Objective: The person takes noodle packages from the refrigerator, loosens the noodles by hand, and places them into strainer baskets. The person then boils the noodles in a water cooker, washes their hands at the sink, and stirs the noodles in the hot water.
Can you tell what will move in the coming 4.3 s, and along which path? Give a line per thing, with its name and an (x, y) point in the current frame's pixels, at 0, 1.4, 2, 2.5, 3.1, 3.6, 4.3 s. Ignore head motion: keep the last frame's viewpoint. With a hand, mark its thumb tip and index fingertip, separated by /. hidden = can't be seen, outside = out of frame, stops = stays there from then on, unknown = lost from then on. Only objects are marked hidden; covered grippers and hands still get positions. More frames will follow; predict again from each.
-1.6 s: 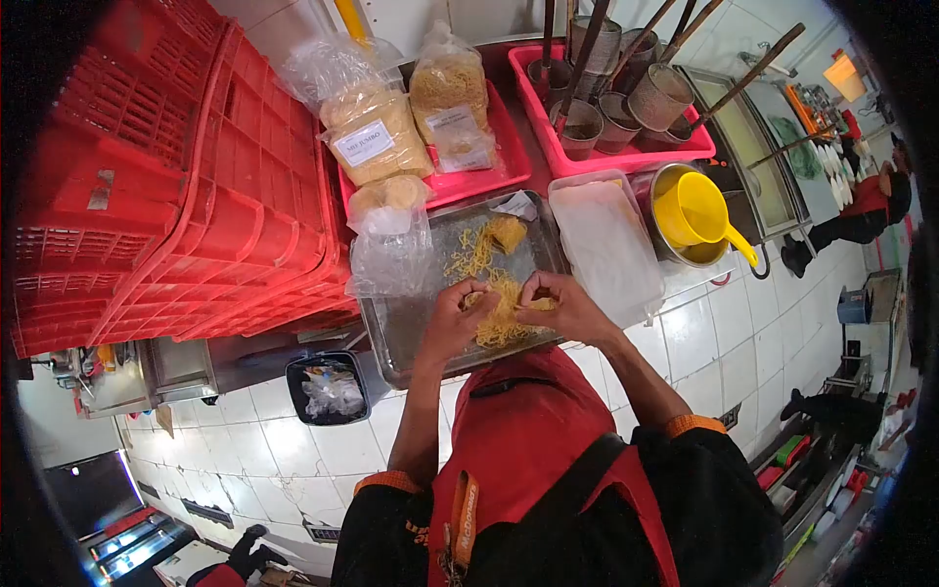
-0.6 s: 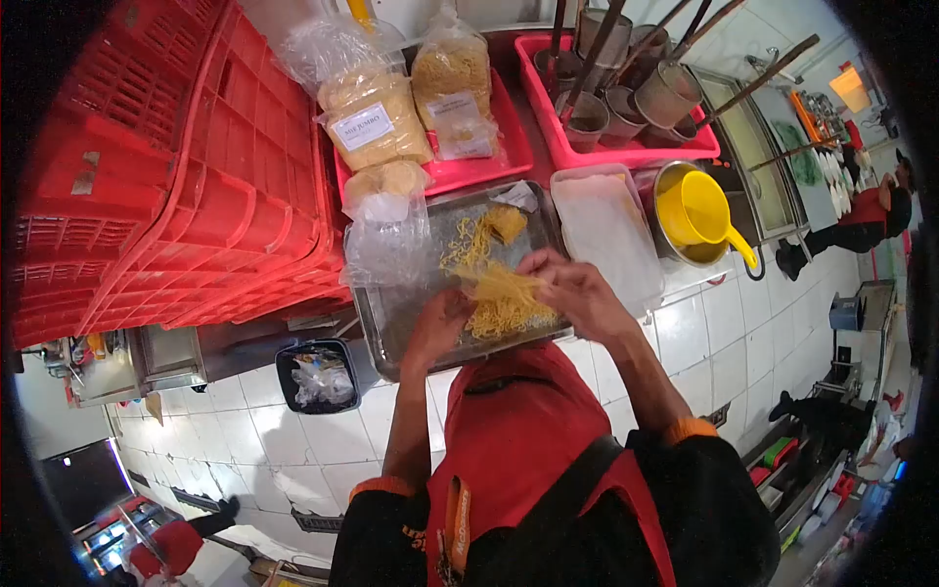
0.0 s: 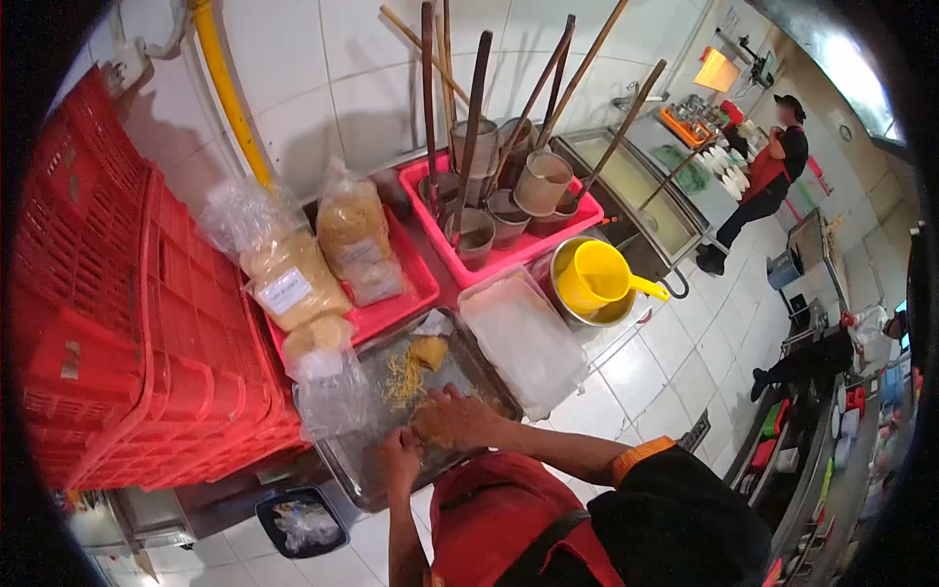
portion of loose yellow noodles: (434, 423) (564, 294) (588, 257) (619, 226) (648, 150) (635, 139) (706, 212)
left hand: (412, 433)/(418, 438) (593, 301)/(568, 280) (572, 254)/(586, 224) (627, 178)/(609, 164) (537, 132)/(536, 136) (442, 85)/(417, 97) (620, 115)/(593, 103)
right hand: (442, 432)/(427, 416) (560, 272)/(544, 272) (590, 272)/(583, 238) (619, 211)/(603, 206) (655, 139)/(639, 130) (643, 129)/(632, 120) (714, 205)/(701, 194)

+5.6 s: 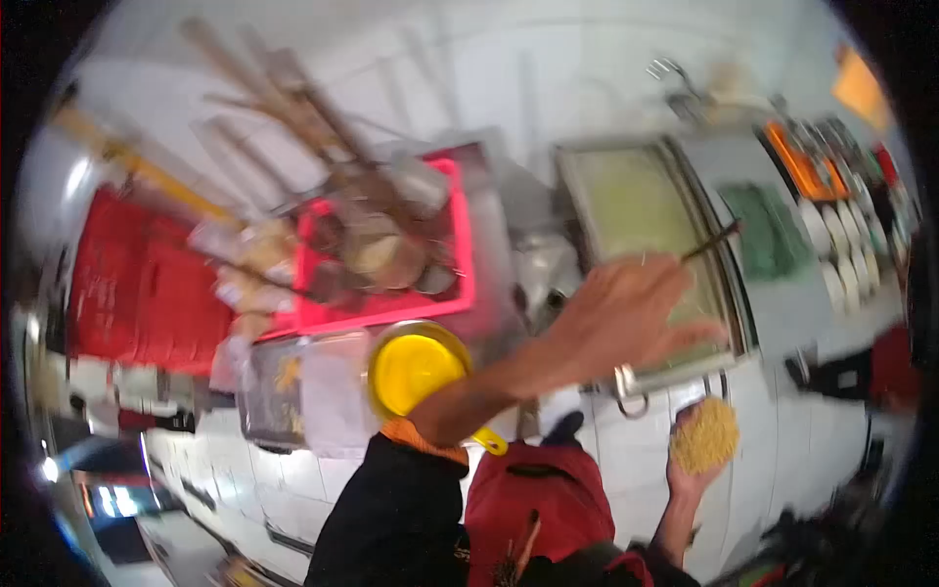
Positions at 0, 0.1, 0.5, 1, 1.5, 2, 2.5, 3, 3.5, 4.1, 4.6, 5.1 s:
portion of loose yellow noodles: (706, 436) (680, 416) (432, 103) (410, 134) (392, 163) (378, 187) (361, 192) (357, 206) (346, 219) (267, 235) (297, 350) (773, 480)
wood-handled strainer basket with pale noodles: (386, 255) (386, 255) (386, 255) (386, 255) (386, 255) (386, 255) (386, 255) (373, 253) (361, 256) (296, 265) (251, 374) (642, 439)
wood-handled mesh strainer basket: (352, 187) (352, 187) (352, 187) (352, 187) (383, 194) (367, 191) (348, 196) (345, 207) (337, 219) (262, 233) (307, 347) (773, 474)
long metal stirring rod: (545, 282) (545, 282) (545, 282) (545, 282) (545, 282) (545, 282) (545, 282) (545, 282) (545, 282) (559, 300) (588, 365) (776, 511)
left hand: (696, 340)/(683, 283) (474, 329)/(470, 315) (300, 212)/(311, 210) (339, 198)/(344, 191) (369, 197)/(376, 179) (367, 158)/(365, 156) (347, 90)/(355, 116) (291, 90)/(341, 95) (298, 112)/(297, 82) (172, 128)/(201, 146) (116, 258)/(102, 220) (826, 354)/(791, 351)
right hand: (728, 423)/(717, 400) (709, 400)/(690, 375) (449, 76)/(415, 78) (388, 182)/(391, 176) (369, 192)/(363, 191) (419, 206)/(405, 200) (412, 175)/(413, 168) (421, 180)/(425, 167) (420, 228)/(418, 224) (557, 303)/(556, 299) (567, 358)/(581, 361) (777, 500)/(764, 501)

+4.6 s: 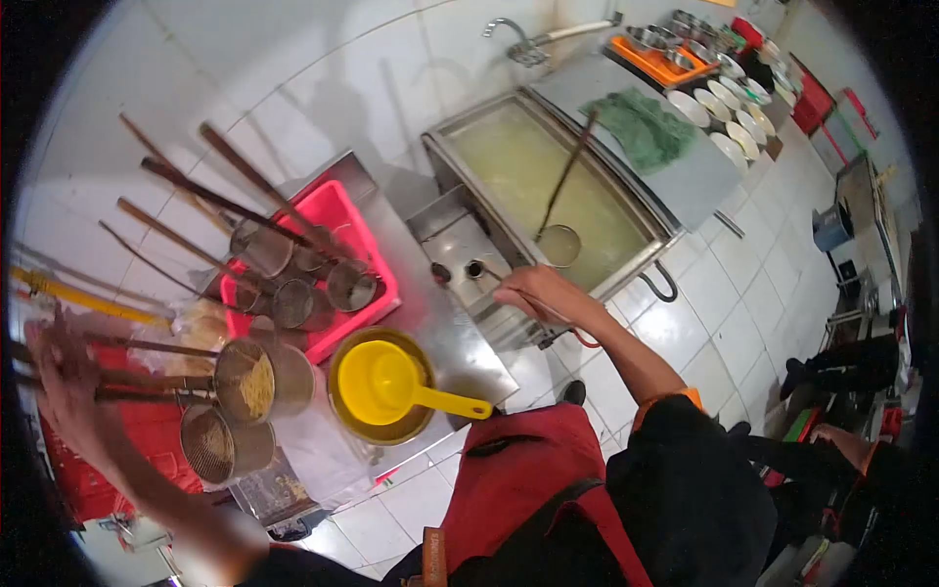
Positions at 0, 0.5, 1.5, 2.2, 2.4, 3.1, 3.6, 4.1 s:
portion of loose yellow noodles: (257, 386) (744, 288) (659, 141) (679, 178) (678, 184) (644, 176) (621, 185) hidden
wood-handled strainer basket with pale noodles: (227, 440) (607, 330) (618, 219) hidden hidden (616, 240) (616, 236) hidden
wood-handled mesh strainer basket: (264, 380) (726, 285) (646, 146) (670, 185) (669, 191) (642, 174) (623, 183) (624, 162)
long metal stirring rod: (525, 296) (772, 344) (748, 244) (661, 203) (660, 210) (634, 180) (629, 162) (736, 167)
left hand: (69, 352)/(49, 313) (690, 122)/(665, 145) (616, 109)/(611, 121) (664, 103)/(664, 124) (665, 107)/(663, 128) (713, 143)/(706, 149) (697, 120)/(693, 129) (701, 197)/(668, 168)
right hand: (502, 296)/(517, 296) (769, 333)/(758, 342) (744, 224)/(732, 228) (649, 202)/(644, 201) (652, 200)/(647, 201) (655, 163)/(651, 168) (620, 158)/(617, 163) (726, 155)/(721, 158)

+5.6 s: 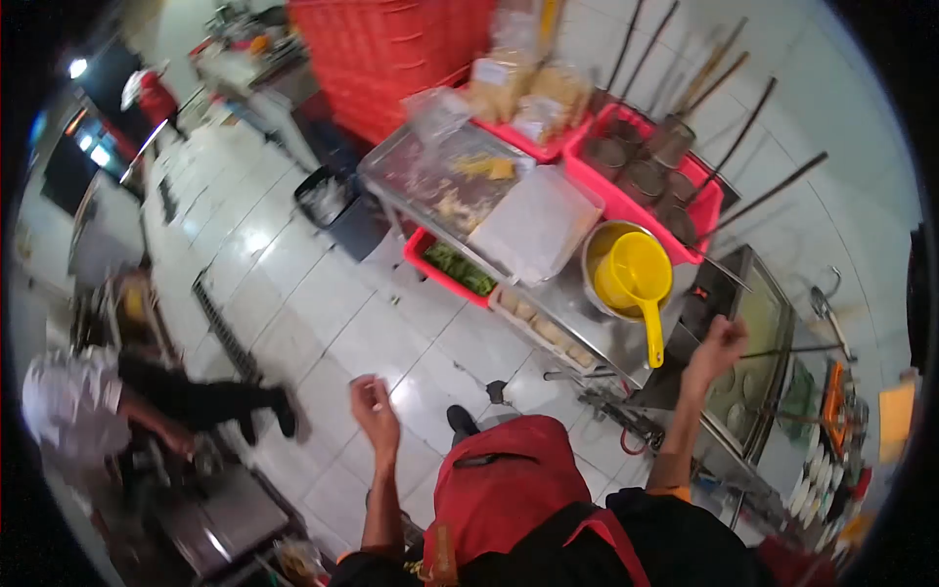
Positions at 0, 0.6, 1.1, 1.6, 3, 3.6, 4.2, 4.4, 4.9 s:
left hand: (378, 382)/(376, 382) (344, 295)/(340, 294) (388, 303)/(380, 298) (393, 297)/(391, 295) (314, 222)/(316, 229) (261, 306)/(262, 309) (243, 255)/(245, 260) (229, 229)/(232, 232) (192, 236)/(196, 239)
right hand: (718, 317)/(729, 316) (403, 289)/(403, 284) (412, 317)/(413, 320) (416, 306)/(418, 311) (350, 271)/(354, 270) (494, 164)/(503, 156) (337, 109)/(350, 98) (180, 117)/(178, 108) (125, 134)/(127, 125)

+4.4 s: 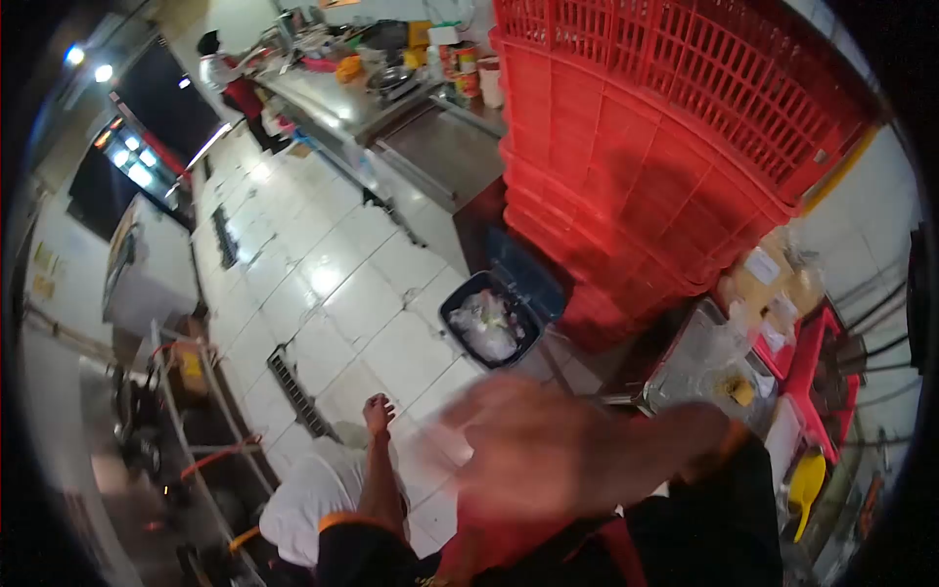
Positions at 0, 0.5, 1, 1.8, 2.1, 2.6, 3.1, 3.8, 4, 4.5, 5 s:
black tap handle: hidden hidden hidden hidden hidden hidden (234, 42) (262, 33) stops
left hand: (380, 394)/(382, 394) (298, 365)/(303, 367) (263, 366)/(266, 367) (193, 249)/(195, 251) (189, 226)/(190, 228) (184, 158)/(186, 159) (214, 92)/(215, 92) (261, 33)/(264, 32) (260, 31)/(261, 34) (280, 47)/(280, 49) (278, 53)/(278, 54)
right hand: (479, 501)/(450, 469) (163, 285)/(160, 265) (196, 205)/(200, 205) (214, 157)/(217, 159) (214, 147)/(215, 148) (215, 135)/(216, 136) (214, 104)/(215, 105) (244, 65)/(246, 65) (255, 57)/(257, 58) (283, 53)/(284, 54) (267, 37)/(269, 38)

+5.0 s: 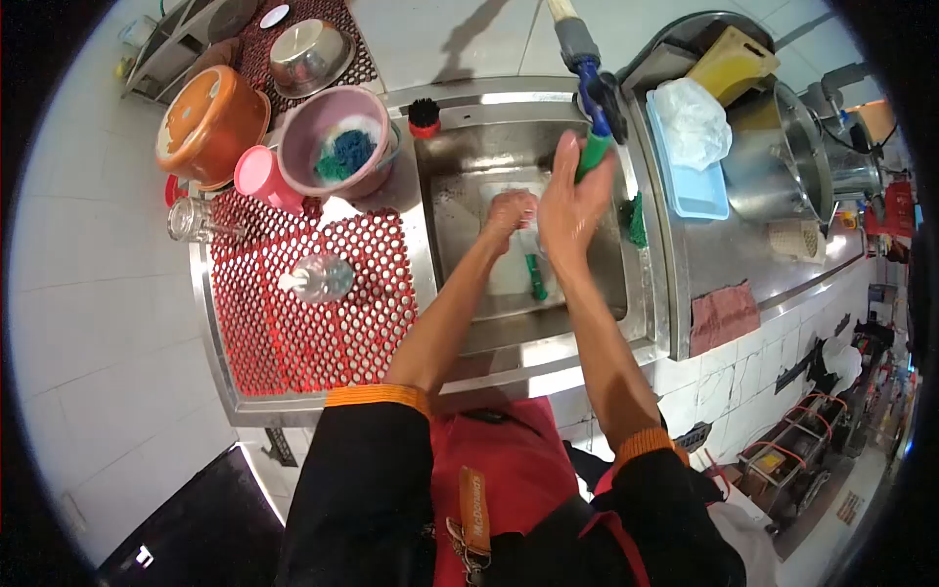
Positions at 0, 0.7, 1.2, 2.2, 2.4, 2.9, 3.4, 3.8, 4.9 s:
black tap handle: (607, 106) (607, 106) (607, 106) (607, 106) (607, 106) (615, 110) (591, 69) (591, 69) hidden
green tap hose: (590, 158) (593, 192) (578, 183) (595, 165) (590, 168) (591, 169) (591, 169) (591, 169) hidden
left hand: (526, 190)/(533, 195) (459, 253)/(475, 256) (471, 248)/(484, 241) (510, 149)/(522, 150) (532, 73)/(530, 48) (621, 125)/(615, 100) (665, 98)/(619, 37) (719, 303)/(713, 287) (837, 376)/(834, 382)
right hand: (564, 142)/(570, 141) (573, 141)/(597, 186) (558, 135)/(576, 182) (580, 120)/(575, 158) (573, 131)/(575, 153) (540, 164)/(519, 168) (503, 285)/(504, 258) (666, 333)/(668, 329) (836, 375)/(836, 372)

